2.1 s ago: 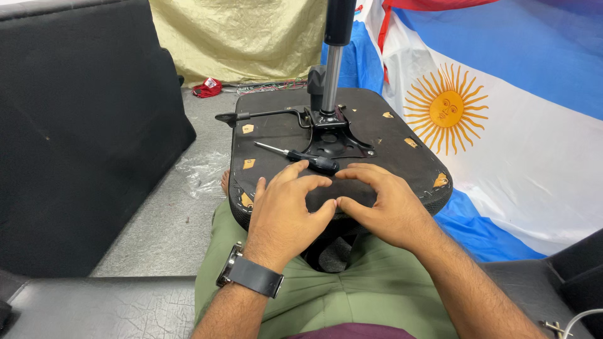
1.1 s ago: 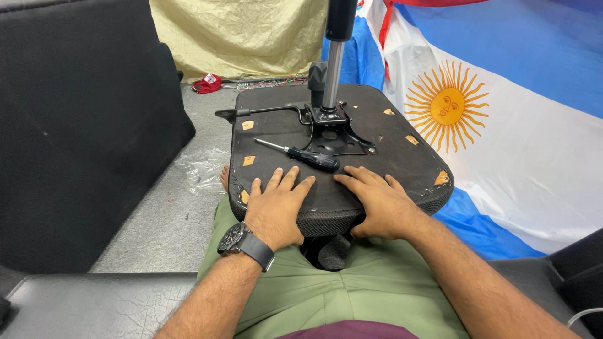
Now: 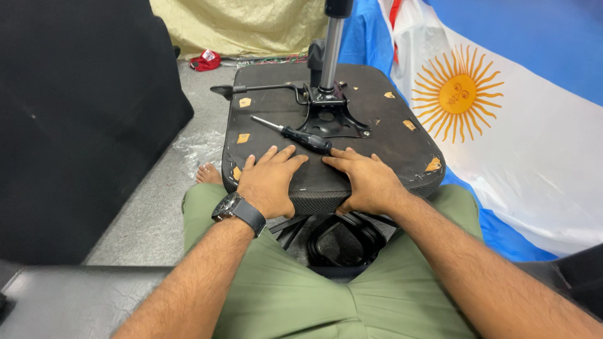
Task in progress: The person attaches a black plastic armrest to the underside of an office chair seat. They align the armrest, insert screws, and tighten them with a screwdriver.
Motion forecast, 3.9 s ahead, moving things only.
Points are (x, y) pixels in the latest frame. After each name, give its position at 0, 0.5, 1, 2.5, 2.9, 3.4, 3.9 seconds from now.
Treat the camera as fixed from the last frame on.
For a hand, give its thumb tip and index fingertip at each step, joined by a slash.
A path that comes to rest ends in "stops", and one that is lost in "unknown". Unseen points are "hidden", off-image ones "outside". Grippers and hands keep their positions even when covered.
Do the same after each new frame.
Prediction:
black office chair seat: (330, 130) (318, 129) (314, 121) (304, 167) stops
left hand: (285, 215)/(303, 158) (276, 214)/(290, 157) (268, 201)/(286, 148) (301, 237)/(307, 235) (312, 249)/(309, 242) (328, 245)/(324, 248) (324, 250)/(324, 256)
right hand: (342, 219)/(322, 156) (328, 216)/(308, 160) (316, 201)/(316, 166) (376, 213)/(370, 205) (368, 228)/(362, 222) (345, 249)/(349, 237) (344, 260)/(358, 240)

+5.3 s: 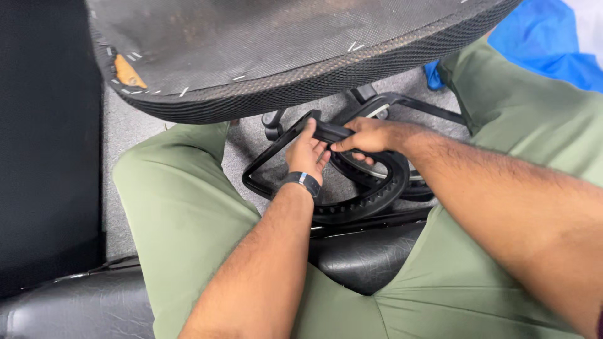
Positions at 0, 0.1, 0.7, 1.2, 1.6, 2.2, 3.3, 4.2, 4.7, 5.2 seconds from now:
black office chair seat: (287, 38) (287, 38) (287, 38) (287, 38) outside outside hidden hidden hidden hidden
black plastic loop armrest: (325, 169) (327, 168) (303, 148) (259, 147) (280, 165) (327, 168) (342, 76) (161, 31) outside outside
left hand: (310, 121)/(318, 131) (299, 122)/(313, 132) (216, 117)/(237, 113) (86, 97)/(132, 83) (100, 39)/(129, 44) (254, 63)/(268, 85) (225, 94)/(218, 93) (135, 94)/(144, 116) (125, 37)/(143, 79) (145, 33)/(164, 72)
right hand: (334, 149)/(339, 153) (333, 152)/(338, 154) (322, 183)/(308, 165) (299, 153)/(259, 127) (311, 161)/(260, 135) (365, 171)/(310, 143) outside (361, 94)/outside outside (457, 52)/(407, 5)

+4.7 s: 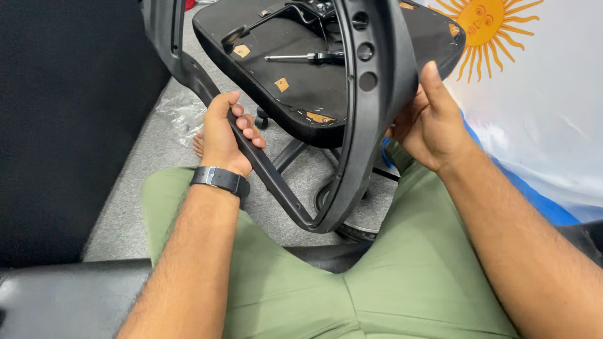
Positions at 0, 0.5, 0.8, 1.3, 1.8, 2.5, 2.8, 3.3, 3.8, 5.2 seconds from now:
black office chair seat: (325, 40) (325, 40) (325, 40) (325, 40) (325, 40) (342, 51) (327, 43) (280, 45) (281, 49) (286, 54)
black plastic loop armrest: (283, 80) (281, 64) (367, 62) (471, 50) (464, 59) (455, 83) (451, 75) (372, 82) (361, 86) (366, 100)
left hand: (233, 94)/(232, 114) (244, 93)/(245, 113) (294, 65)/(304, 71) (455, 95)/(457, 63) (462, 97)/(456, 58) (357, 142)/(393, 98) (312, 139)/(347, 96) (211, 131)/(240, 85) (351, 168)/(348, 96) (324, 160)/(334, 109)
right hand: (432, 59)/(377, 74) (389, 122)/(373, 103) (444, 91)/(418, 96) (508, 88)/(457, 77) (494, 94)/(457, 101) (466, 118)/(455, 134) (462, 121)/(447, 136) (384, 129)/(362, 139) (350, 151)/(319, 157) (355, 129)/(349, 128)

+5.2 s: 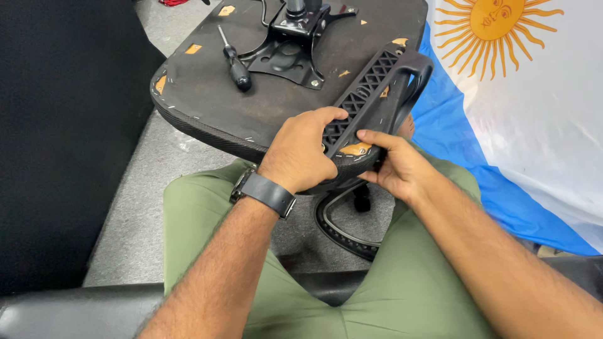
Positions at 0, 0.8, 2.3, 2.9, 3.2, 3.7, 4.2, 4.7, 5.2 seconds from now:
black office chair seat: (290, 61) (287, 74) (283, 74) (287, 77) (284, 81) stops
black-handled screwdriver: (234, 61) (234, 61) (234, 61) (234, 61) (234, 61) (234, 61) (234, 61) (214, 73) (221, 68)
black plastic loop armrest: (372, 104) (372, 117) (377, 130) (379, 128) (379, 125) (370, 132) (367, 133) (364, 141) (367, 134)
left hand: (331, 165)/(340, 114) (332, 184)/(338, 119) (327, 195)/(336, 120) (335, 188)/(329, 134) (337, 178)/(327, 127) (325, 188)/(329, 137) (315, 195)/(317, 143) (235, 87)/(215, 67) (236, 88)/(233, 83)
right hand: (362, 133)/(355, 131) (388, 97)/(372, 112) (371, 118)/(340, 133) (390, 85)/(363, 98) (399, 82)/(361, 99) (366, 125)/(341, 130) (363, 123)/(347, 127) (351, 136)/(341, 145) (384, 103)/(347, 111)

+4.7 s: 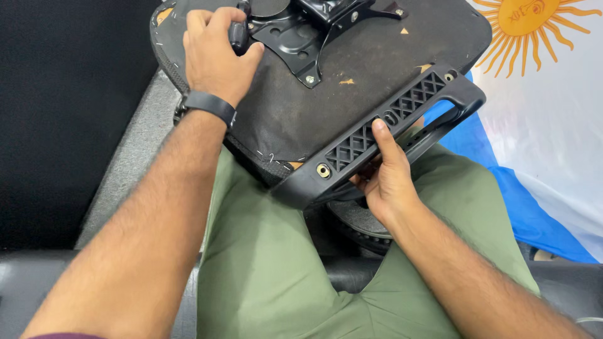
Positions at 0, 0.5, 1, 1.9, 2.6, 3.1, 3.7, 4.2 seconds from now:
black office chair seat: (316, 52) (316, 52) (316, 52) (316, 52) (316, 35) (316, 36) (324, 35) (326, 25)
black-handled screwdriver: (240, 24) (248, 19) (250, 22) (249, 20) outside outside outside hidden
black plastic loop armrest: (391, 132) (396, 124) (391, 134) (394, 135) (414, 126) (414, 120) (427, 122) (437, 118)
left hand: (260, 45)/(241, 17) (261, 46)/(258, 41) (253, 53)/(256, 45) (243, 42)/(252, 38) (183, 2)/outside outside/(195, 1) outside outside
right hand: (379, 124)/(364, 131) (424, 92)/(378, 94) (436, 89)/(406, 99) (408, 96)/(388, 100) (430, 75)/(410, 71) (430, 67)/(409, 69) (443, 68)/(420, 71) (455, 64)/(428, 73)

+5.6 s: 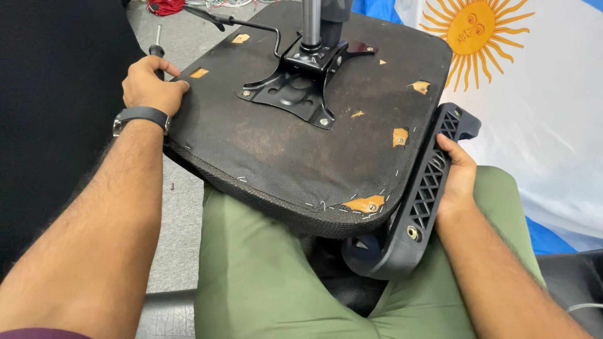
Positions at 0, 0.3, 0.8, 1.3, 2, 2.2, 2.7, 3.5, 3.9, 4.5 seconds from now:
black-handled screwdriver: (156, 53) (177, 55) (346, 141) (368, 149) (372, 143) (372, 148) (588, 236) outside outside (586, 338)
black plastic loop armrest: (426, 186) (432, 186) (408, 168) (405, 169) (400, 160) (397, 163) (386, 172) stops
left hand: (185, 86)/(175, 76) (186, 81)/(191, 75) (349, 172)/(354, 160) (400, 237)/(374, 182) (380, 218)/(380, 169) (380, 206)/(379, 173) (579, 338)/(597, 277) (519, 336)/(516, 309) outside/(531, 317) outside/(543, 317)
right hand: (440, 137)/(417, 133) (450, 138)/(421, 129) (422, 115)/(403, 114) (404, 142)/(406, 115) (394, 158)/(423, 129) (394, 172)/(412, 139) (582, 228)/(554, 210) (589, 321)/(581, 315) (581, 328)/(571, 313) (573, 331)/(553, 317)

